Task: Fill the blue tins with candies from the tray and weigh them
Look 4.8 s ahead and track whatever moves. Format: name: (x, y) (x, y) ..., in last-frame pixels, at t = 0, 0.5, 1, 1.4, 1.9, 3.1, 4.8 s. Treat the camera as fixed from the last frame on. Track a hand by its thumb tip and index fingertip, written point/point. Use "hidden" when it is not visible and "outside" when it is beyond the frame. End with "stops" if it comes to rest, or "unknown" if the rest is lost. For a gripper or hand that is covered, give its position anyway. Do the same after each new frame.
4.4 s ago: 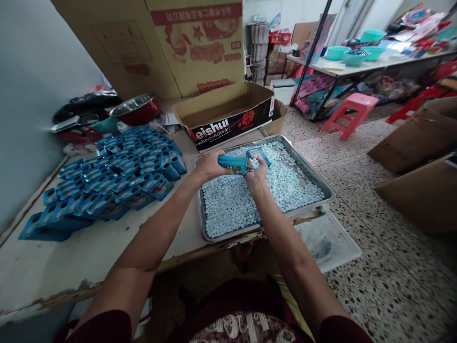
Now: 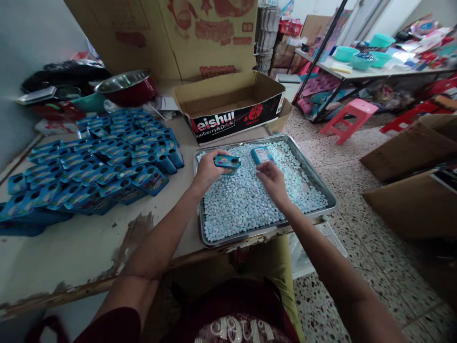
blue candy tin: (227, 163) (219, 164) (229, 170) (232, 170) (235, 172) (238, 167) (31, 235)
left hand: (235, 171)/(230, 157) (228, 172)/(222, 158) (233, 179)/(234, 164) (238, 179)/(236, 164) (237, 178)/(235, 164) (245, 175)/(240, 162) (202, 189)/(199, 174)
right hand: (253, 170)/(256, 168) (236, 180)/(238, 178) (260, 134)/(256, 147) (267, 131)/(257, 145) (262, 151)/(264, 159) unknown

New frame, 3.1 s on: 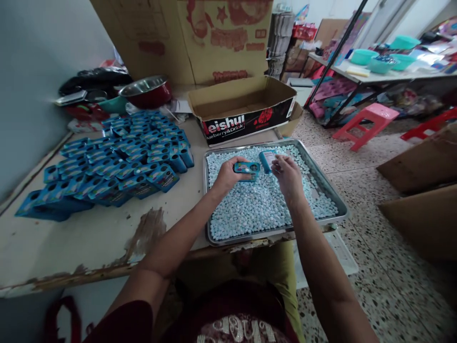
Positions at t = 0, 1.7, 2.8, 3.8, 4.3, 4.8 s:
blue candy tin: (246, 170) (62, 219) stops
blue candy tin: (268, 160) (267, 165) (209, 161) (220, 162) (259, 165) (244, 163)
left hand: (253, 178)/(249, 164) (210, 188)/(208, 174) (215, 159)/(205, 154) (221, 158)/(216, 156) (262, 161)/(255, 158) (244, 172)/(246, 158)

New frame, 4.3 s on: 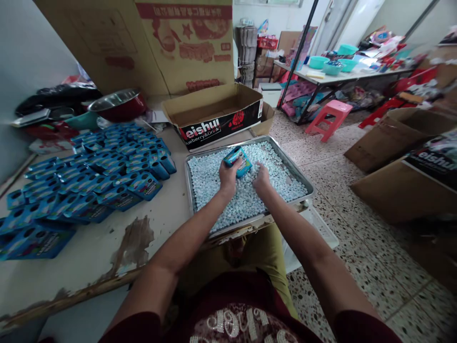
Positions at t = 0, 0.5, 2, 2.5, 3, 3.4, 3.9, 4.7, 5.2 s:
blue candy tin: (238, 162) (225, 162) (225, 164) (217, 164) (216, 170) (218, 171) (220, 166) (212, 170) (217, 171)
handful of pale blue candies: hidden (247, 153) hidden hidden hidden (239, 149) (239, 158) (240, 168) (234, 153)
left hand: (240, 158)/(234, 156) (226, 170)/(225, 157) (229, 170)/(225, 158) (221, 171)/(218, 159) (219, 176)/(219, 164) (224, 174)/(222, 161) (227, 169)/(221, 159) (215, 176)/(213, 162) (223, 176)/(220, 163)

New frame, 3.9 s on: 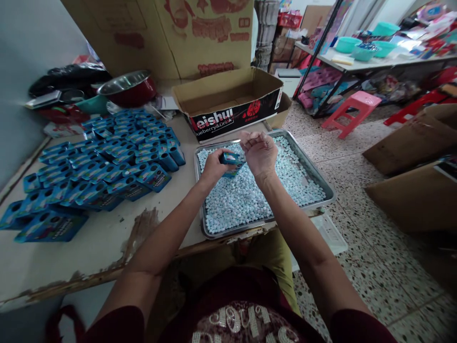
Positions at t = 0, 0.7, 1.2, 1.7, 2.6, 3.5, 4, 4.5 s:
blue candy tin: (231, 162) (222, 165) (227, 167) (233, 163) (232, 167) (231, 165) (229, 174) (189, 182)
handful of pale blue candies: (252, 155) (251, 165) (247, 149) (252, 150) (260, 151) hidden hidden hidden
left hand: (238, 166)/(232, 154) (225, 171)/(224, 157) (234, 172)/(231, 159) (237, 168)/(232, 155) (237, 170)/(234, 158) (230, 171)/(229, 157) (227, 182)/(225, 168) (186, 191)/(183, 177)
right hand: (262, 131)/(255, 139) (249, 152)/(247, 154) (252, 130)/(249, 133) unknown

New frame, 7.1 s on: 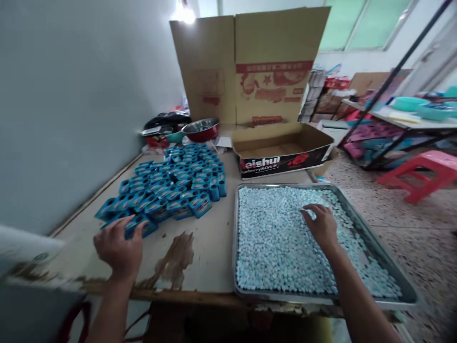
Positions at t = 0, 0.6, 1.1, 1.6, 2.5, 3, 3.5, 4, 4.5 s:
right hand: (301, 208)/(301, 210) (300, 214)/(297, 215) (315, 203)/(314, 204) (315, 225)/(314, 225) (324, 268)/(322, 273) (297, 200)/(298, 204) (291, 213)/(290, 209) (277, 212)/(274, 210) (306, 224)/(310, 222)

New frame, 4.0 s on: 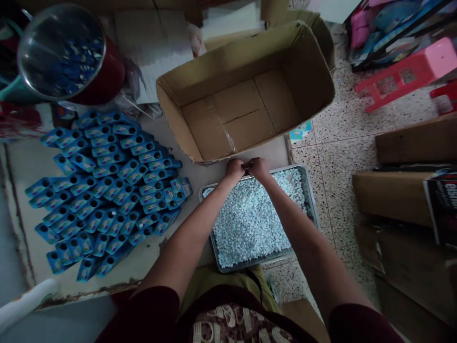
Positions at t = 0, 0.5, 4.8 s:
left hand: (244, 169)/(246, 171) (227, 196)/(229, 190) unknown
right hand: (250, 170)/(247, 166) (273, 188)/(276, 183) outside

